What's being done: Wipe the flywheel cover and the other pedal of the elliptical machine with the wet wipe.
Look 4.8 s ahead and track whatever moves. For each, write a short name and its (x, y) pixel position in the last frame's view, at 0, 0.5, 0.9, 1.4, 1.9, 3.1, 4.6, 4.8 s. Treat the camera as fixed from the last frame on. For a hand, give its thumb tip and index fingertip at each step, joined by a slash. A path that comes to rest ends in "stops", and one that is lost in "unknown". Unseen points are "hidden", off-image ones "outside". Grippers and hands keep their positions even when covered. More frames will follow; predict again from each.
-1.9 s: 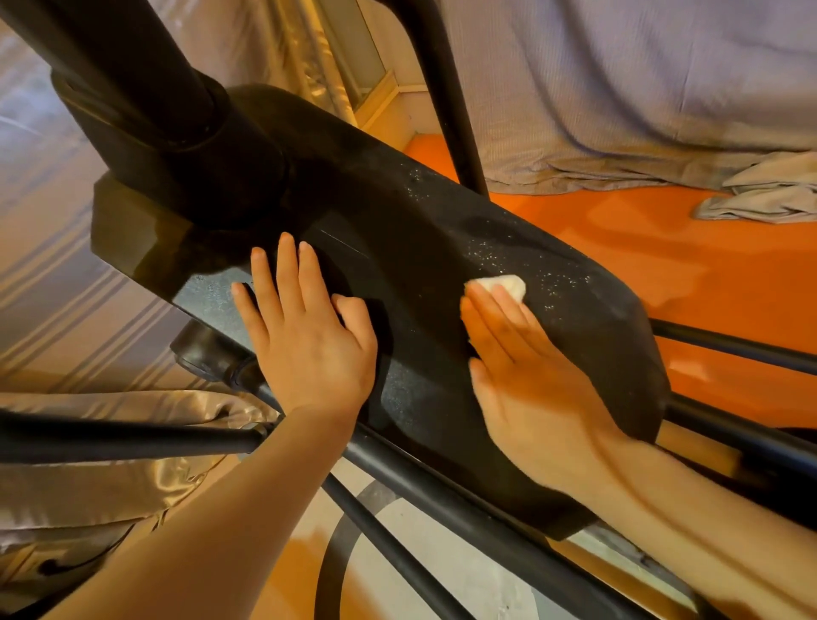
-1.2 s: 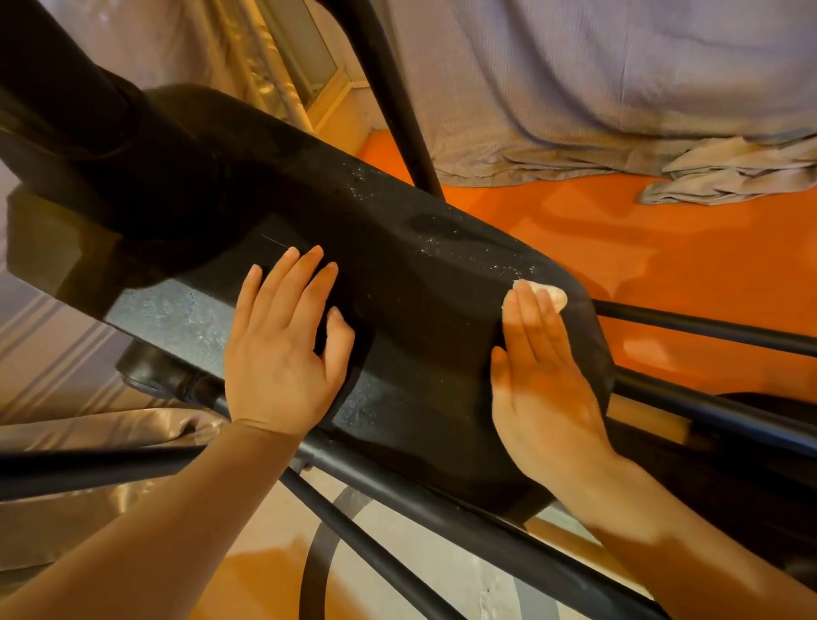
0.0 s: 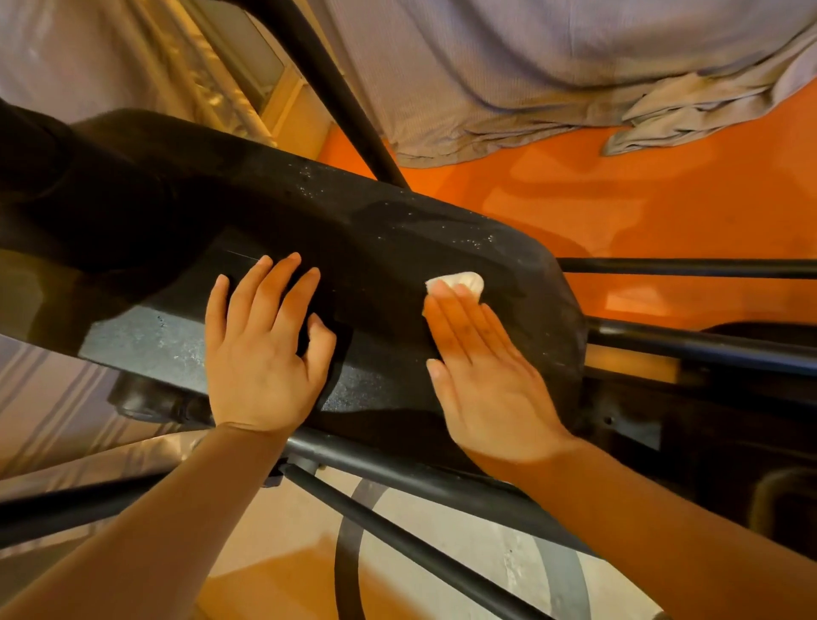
white wet wipe: (457, 285) (480, 327) (577, 398) (568, 307) (478, 248) (531, 236) (415, 189) (374, 189)
right hand: (433, 355)/(435, 294) (446, 393)/(457, 332) (531, 455)/(562, 386) (513, 356)/(544, 298) (430, 297)/(442, 244) (507, 272)/(500, 234) (406, 239)/(411, 179) (359, 247)/(370, 180)

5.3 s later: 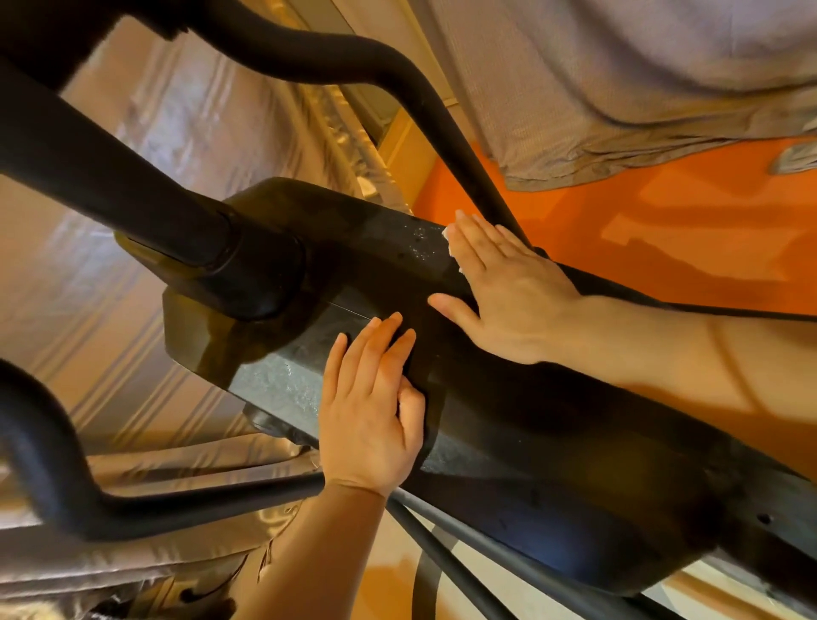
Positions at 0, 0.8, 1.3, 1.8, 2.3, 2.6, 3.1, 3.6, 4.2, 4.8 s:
white wet wipe: (449, 235) (386, 222) (429, 244) (374, 238) (326, 233) (314, 226) (494, 305) (492, 302) (620, 301) (691, 347)
left hand: (402, 371)/(409, 334) (402, 373)/(407, 332) (408, 373)/(410, 333) (405, 374)/(408, 334) (407, 375)/(407, 334) (406, 374)/(407, 332) (403, 372)/(404, 331) (402, 374)/(402, 332) (413, 375)/(410, 332) (421, 380)/(429, 336)
right hand: (430, 289)/(449, 216) (378, 262)/(384, 208) (446, 282)/(424, 239) unknown

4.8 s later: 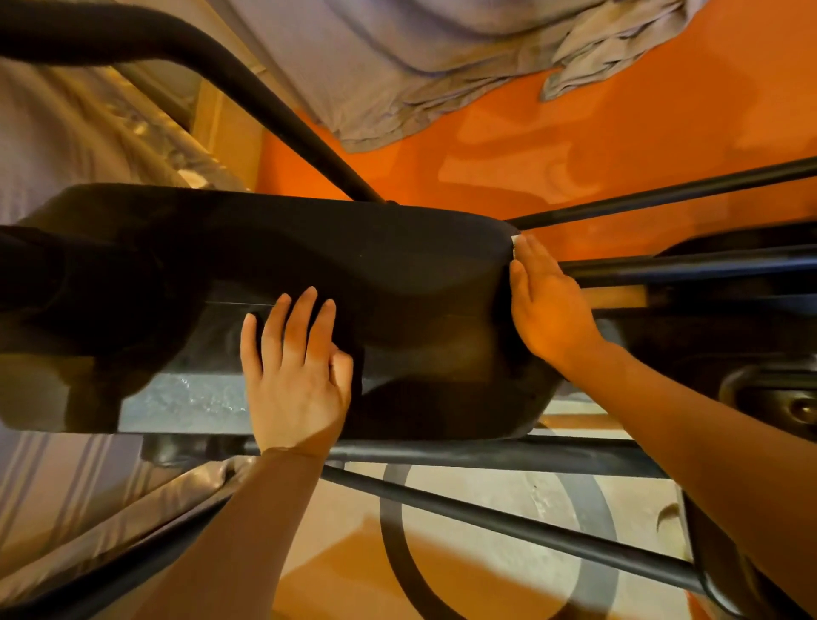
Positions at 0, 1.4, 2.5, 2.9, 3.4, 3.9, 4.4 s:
white wet wipe: (516, 244) outside (666, 395) (695, 499) (682, 489) (720, 398) outside
left hand: (325, 342)/(319, 302) (761, 594)/(709, 535) outside/(735, 580) outside/(746, 600) outside/(734, 575) (783, 597)/(731, 537) (790, 533)/(724, 473)
right hand: (512, 266)/(516, 236) (803, 458)/(756, 440) (729, 416)/(664, 380) (749, 539)/(688, 525) (733, 529)/(679, 511) (727, 433)/(700, 363) (802, 409)/(782, 347)

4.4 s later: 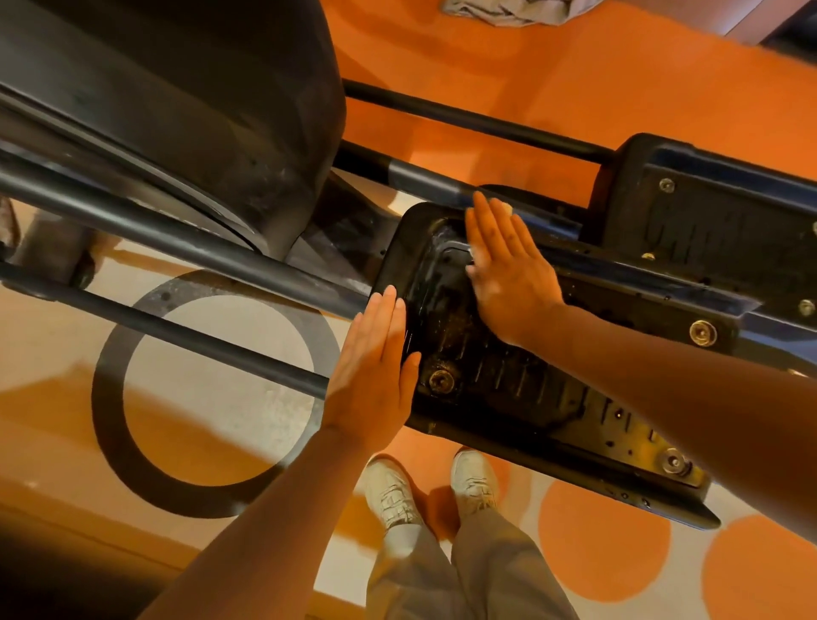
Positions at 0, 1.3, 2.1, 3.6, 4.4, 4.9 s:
white wet wipe: (503, 210) (689, 278) (703, 283) (679, 285) (603, 263) (617, 276)
right hand: (471, 258)/(477, 201) (693, 339)/(683, 265) (738, 324)/(725, 252) (684, 356)/(670, 294) (591, 331)/(581, 269) (608, 342)/(606, 282)

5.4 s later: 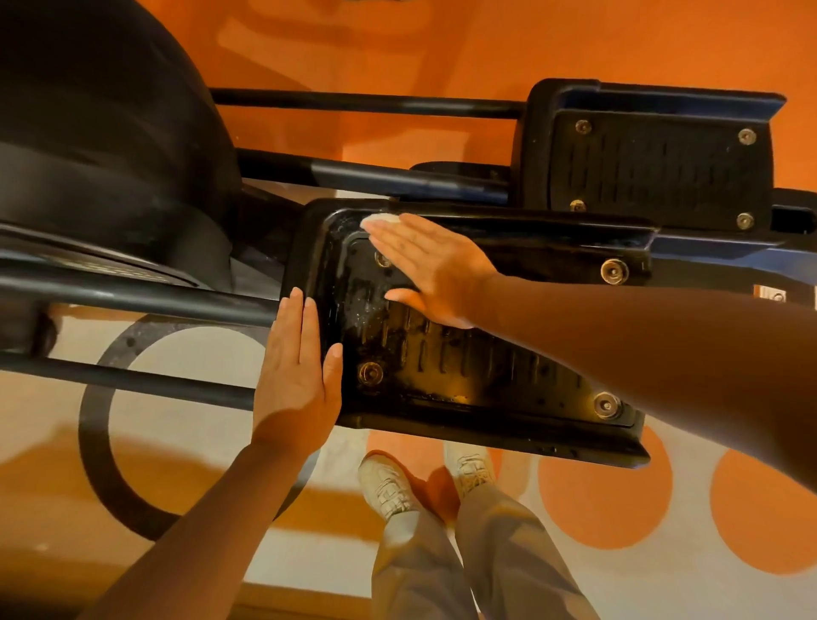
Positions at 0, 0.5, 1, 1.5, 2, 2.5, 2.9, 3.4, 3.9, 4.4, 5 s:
white wet wipe: (379, 222) (369, 221) (367, 229) (342, 230) (332, 227) (340, 224) (328, 269) (343, 248) (332, 320) (335, 372) (327, 364)
left hand: (336, 341)/(308, 299) (331, 338)/(310, 302) (324, 339)/(311, 301) (314, 342)/(303, 291) (301, 348)/(291, 298) (299, 352)/(296, 305) (296, 354)/(292, 303) stops
right hand: (384, 290)/(373, 225) (362, 286)/(360, 231) (352, 275)/(363, 229) (310, 270)/(326, 240) (321, 206)/(331, 224) (360, 178)/(339, 213) (310, 249)/(337, 266) (307, 252)/(319, 264) (289, 345)/(265, 359) (302, 408)/(322, 394) (315, 387)/(322, 401)

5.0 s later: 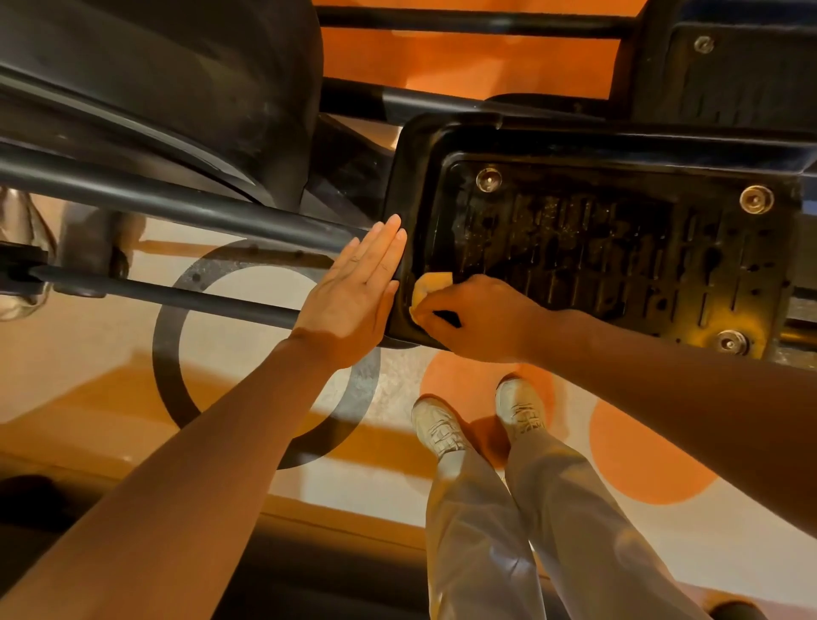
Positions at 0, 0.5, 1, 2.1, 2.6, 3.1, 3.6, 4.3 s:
white wet wipe: (430, 289) (419, 312) (459, 326) (512, 331) (706, 366) (623, 351) (744, 372) (773, 283)
left hand: (397, 277)/(398, 229) (396, 276)/(396, 228) (397, 277)/(398, 227) (420, 294)/(400, 251) (427, 297)/(400, 248) (419, 305)/(400, 255) (425, 306)/(406, 262) (625, 317)/(596, 267)
right hand: (420, 310)/(421, 326) (426, 327)/(410, 299) (448, 348)/(456, 336) (474, 388)/(487, 333) (645, 425)/(676, 365) (582, 408)/(604, 352) (707, 404)/(702, 366) (780, 304)/(758, 276)

